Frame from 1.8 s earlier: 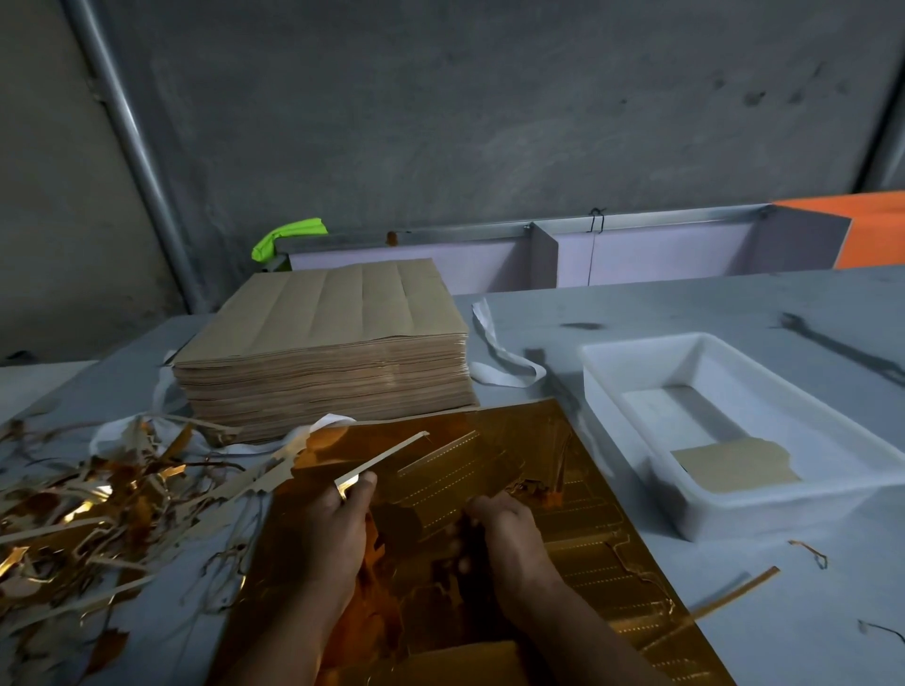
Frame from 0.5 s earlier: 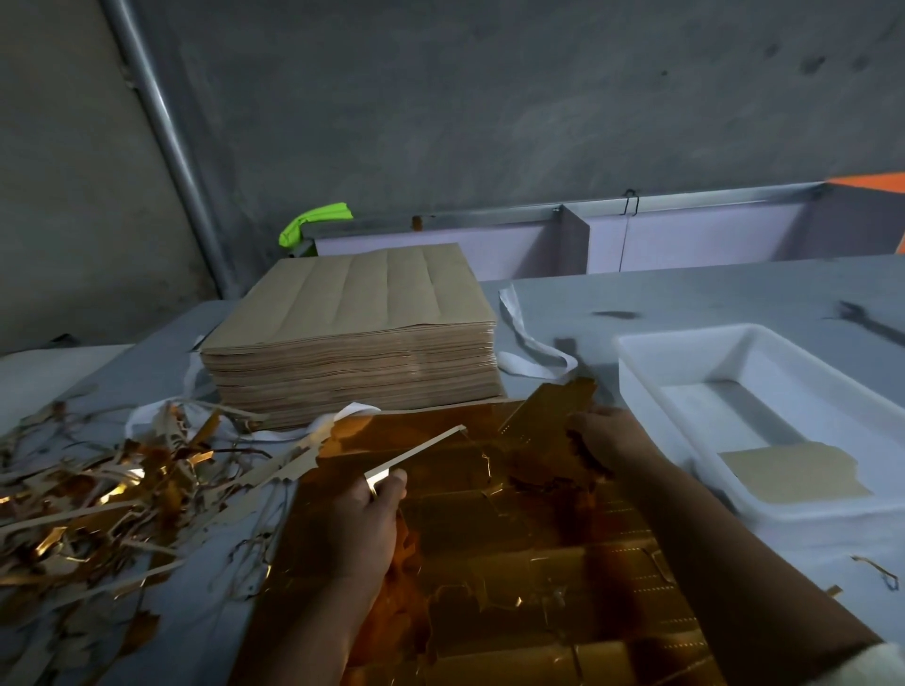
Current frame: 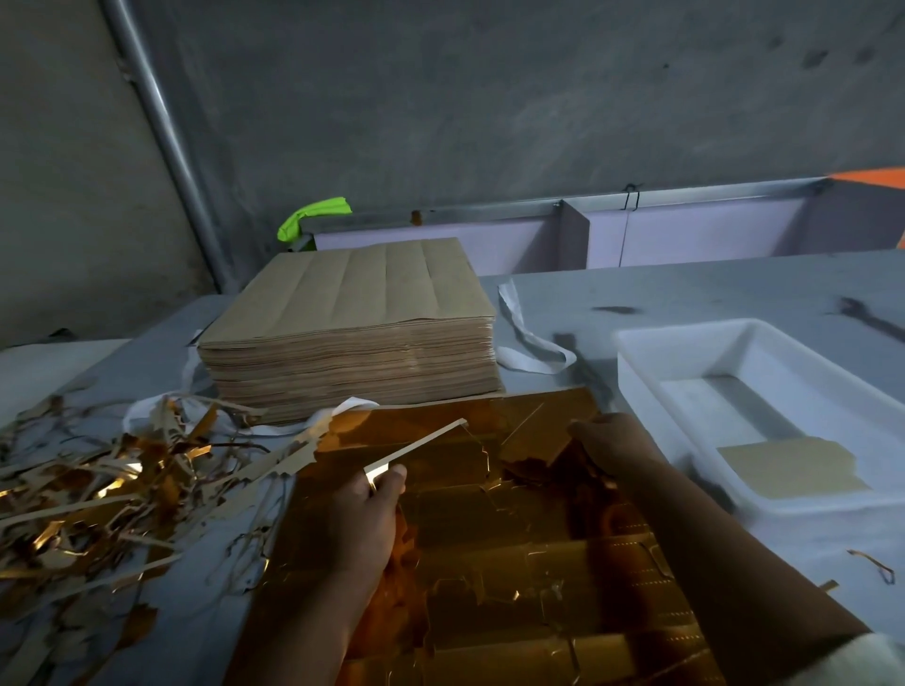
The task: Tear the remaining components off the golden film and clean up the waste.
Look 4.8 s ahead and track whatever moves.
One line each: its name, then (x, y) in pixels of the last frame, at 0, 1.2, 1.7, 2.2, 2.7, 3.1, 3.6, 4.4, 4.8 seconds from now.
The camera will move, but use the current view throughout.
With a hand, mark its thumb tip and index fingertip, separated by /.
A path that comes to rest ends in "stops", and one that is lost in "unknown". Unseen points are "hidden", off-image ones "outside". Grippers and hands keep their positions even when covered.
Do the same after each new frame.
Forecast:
gold film waste frame strips: (389, 461) (390, 461) (395, 462) (407, 466) (412, 465) (416, 468) (423, 489) (453, 452) (487, 504)
left hand: (398, 465)/(401, 484) (399, 465)/(403, 481) (401, 463)/(405, 480) (410, 466)/(413, 480) (419, 449)/(425, 462) (414, 397)/(427, 416) (413, 364)/(428, 382) (433, 383)/(440, 392) (481, 454)/(481, 481)
right hand: (572, 427)/(575, 451) (526, 516)/(521, 490) (509, 544)/(501, 544) (499, 587)/(495, 565) (497, 571)/(498, 561) (517, 566)/(497, 559) (523, 619)/(487, 595) (490, 539)/(481, 542) (556, 464)/(545, 473)

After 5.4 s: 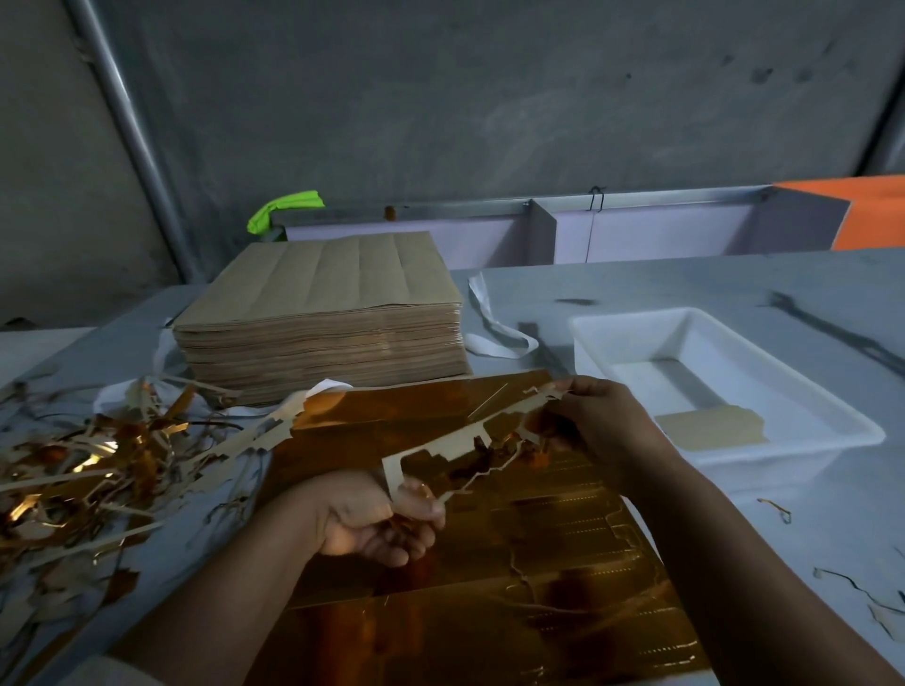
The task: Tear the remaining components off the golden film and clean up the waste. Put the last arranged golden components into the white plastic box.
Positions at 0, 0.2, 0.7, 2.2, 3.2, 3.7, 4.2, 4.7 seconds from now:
gold film waste frame strips: (460, 446) (440, 413) (461, 421) (408, 417) (478, 454) (470, 457) (426, 422) (414, 434)
left hand: (442, 515)/(444, 524) (441, 460)/(446, 463) (460, 436)/(457, 431) (399, 415)/(380, 392) (507, 472)/(490, 452) (489, 466)/(488, 463) (435, 422)/(428, 420) (427, 439)/(422, 438)
right hand: (550, 395)/(536, 399) (527, 412)/(521, 421) (482, 449)/(481, 464) (439, 458)/(446, 455) (491, 425)/(465, 430) (473, 423)/(450, 419) (448, 439)/(438, 464) (463, 450)/(455, 450)

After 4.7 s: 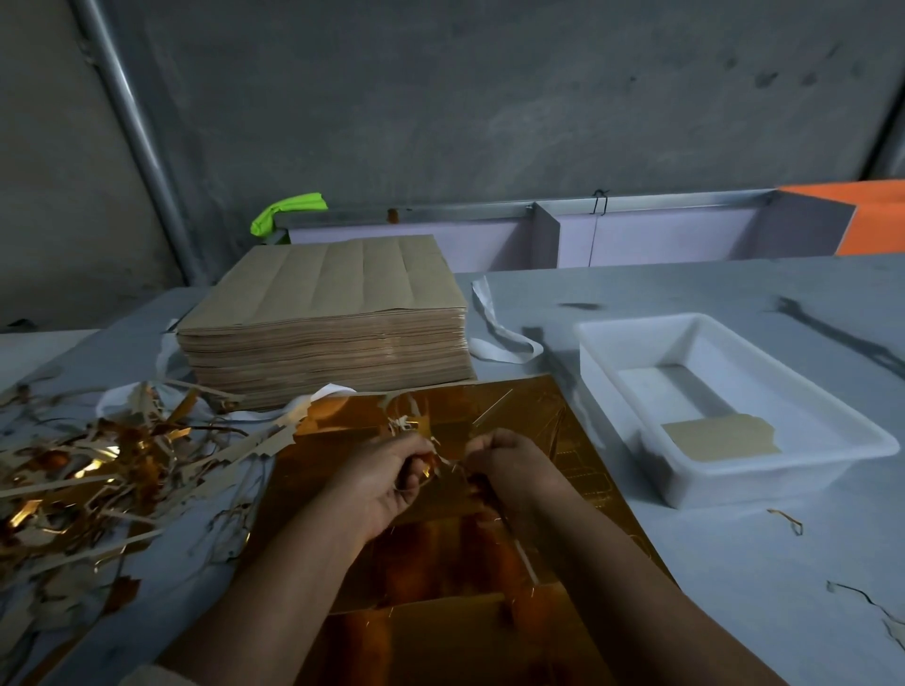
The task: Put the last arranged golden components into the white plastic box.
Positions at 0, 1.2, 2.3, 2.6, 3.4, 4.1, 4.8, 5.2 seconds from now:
gold film waste frame strips: (419, 441) (425, 467) (353, 455) (240, 428) hidden hidden hidden hidden
pile of gold and tan scraps: (90, 487) (90, 487) (90, 487) (90, 487) (39, 509) outside (232, 444) (232, 444)
left hand: (432, 447)/(427, 445) (447, 469)/(449, 463) (356, 486)/(358, 467) (251, 454)/(248, 433) (288, 444)/(284, 426) (197, 470)/(190, 453) (277, 433)/(262, 398) (323, 450)/(300, 429)
right hand: (469, 458)/(461, 458) (440, 444)/(433, 436) (373, 458)/(375, 457) (380, 485)/(388, 464) (378, 491)/(376, 482) stops

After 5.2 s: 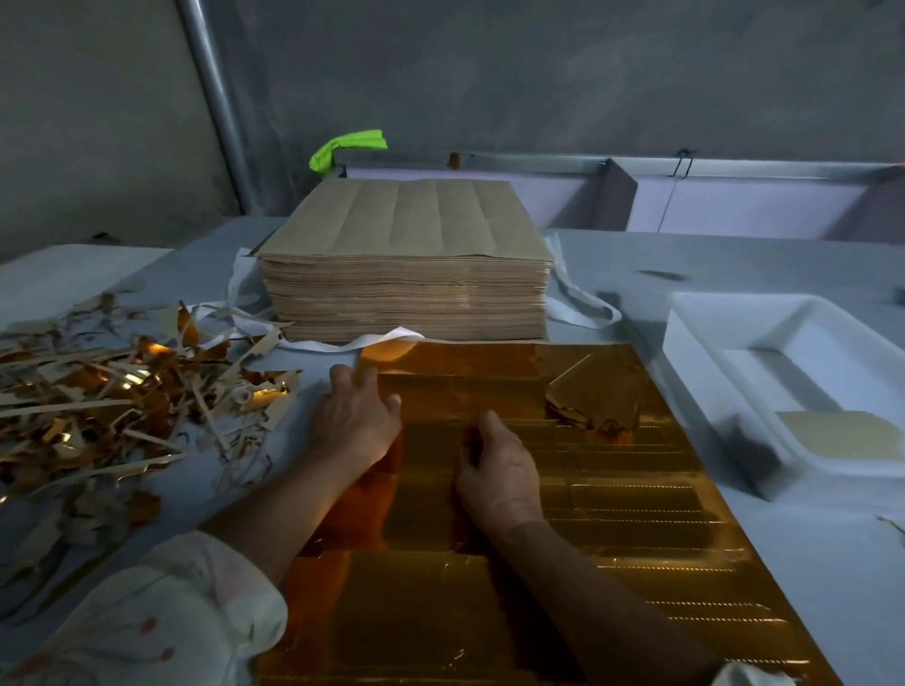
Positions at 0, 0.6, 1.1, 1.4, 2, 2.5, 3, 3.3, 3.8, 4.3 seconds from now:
stack of golden die-cut cards: (594, 392) (594, 392) (594, 392) (594, 392) (614, 385) (604, 386) (594, 377) (575, 367) (569, 407) (565, 416)
left hand: (398, 391)/(374, 367) (417, 407)/(391, 384) (495, 390)/(470, 352) (556, 373)/(525, 340) (592, 378)/(562, 358) (595, 387)/(586, 390) (586, 388)/(578, 380) (559, 360)/(545, 330) (546, 399)/(562, 389) (544, 419)/(549, 407)
right hand: (454, 437)/(454, 431) (477, 441)/(468, 419) (633, 399)/(643, 380) (628, 419)/(640, 417) (615, 416)/(621, 404) (617, 416)/(613, 418) (617, 416)/(610, 413) (629, 416)/(624, 406) (630, 420)/(641, 382) (618, 429)/(627, 381)

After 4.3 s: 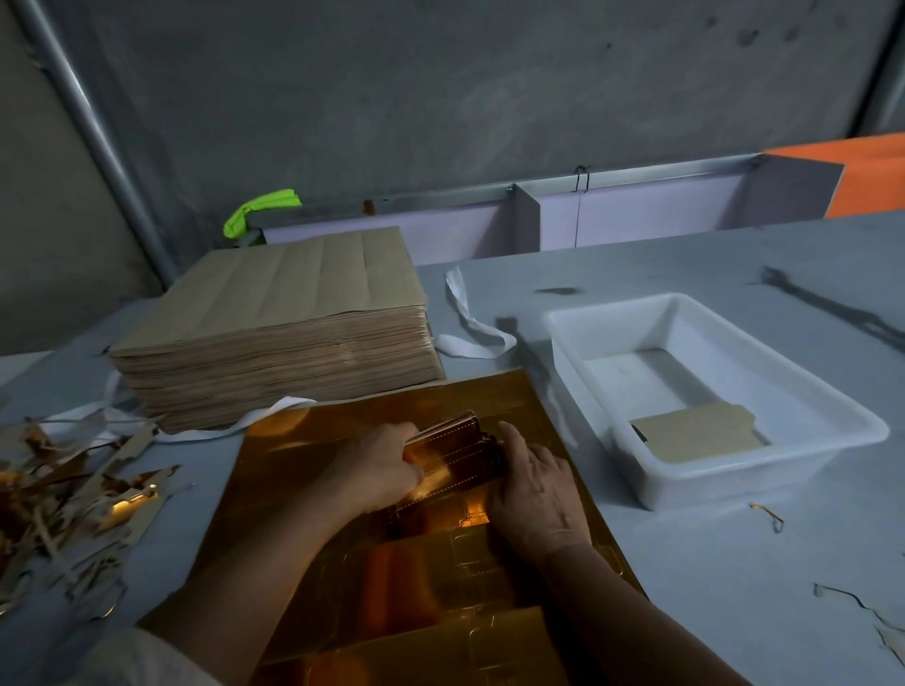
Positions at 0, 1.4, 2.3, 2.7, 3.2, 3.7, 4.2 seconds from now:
stack of golden die-cut cards: (445, 464) (434, 416) (446, 434) (432, 460) (431, 471) (432, 457) (439, 441)
left hand: (421, 472)/(425, 459) (434, 434)/(429, 415) (443, 450)/(437, 437) (420, 469)/(418, 441) (427, 475)/(421, 437) (428, 452)/(412, 421) (431, 427)/(401, 411)
right hand: (496, 467)/(502, 414) (498, 463)/(509, 431) (494, 455)/(503, 419) (475, 486)/(502, 407) (474, 479)/(477, 417) (469, 480)/(480, 429) (469, 483)/(488, 438)

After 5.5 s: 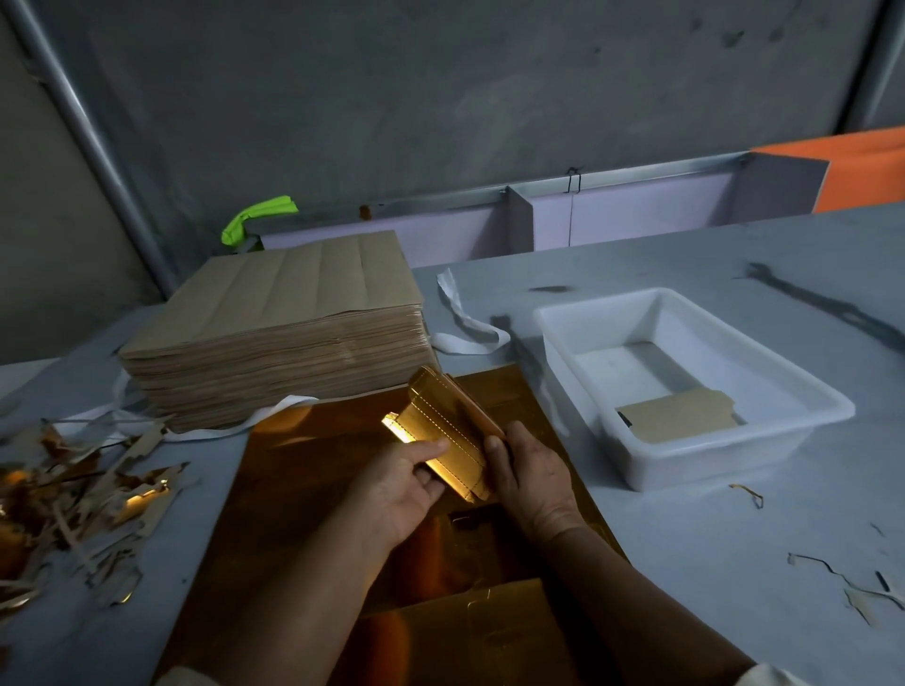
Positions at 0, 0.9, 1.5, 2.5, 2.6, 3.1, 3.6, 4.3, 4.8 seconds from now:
left hand: (454, 450)/(445, 435) (424, 456)/(419, 460) (404, 403)/(423, 395) (414, 398)/(426, 390) (421, 408)/(432, 398) (443, 441)/(435, 439) (445, 446)/(433, 448) (444, 449)/(440, 452) (449, 436)/(431, 426)
right hand: (486, 434)/(491, 453) (454, 453)/(453, 453) (467, 449)/(464, 453) (468, 452)/(460, 461) (469, 447)/(462, 456) (466, 448)/(461, 450) stops

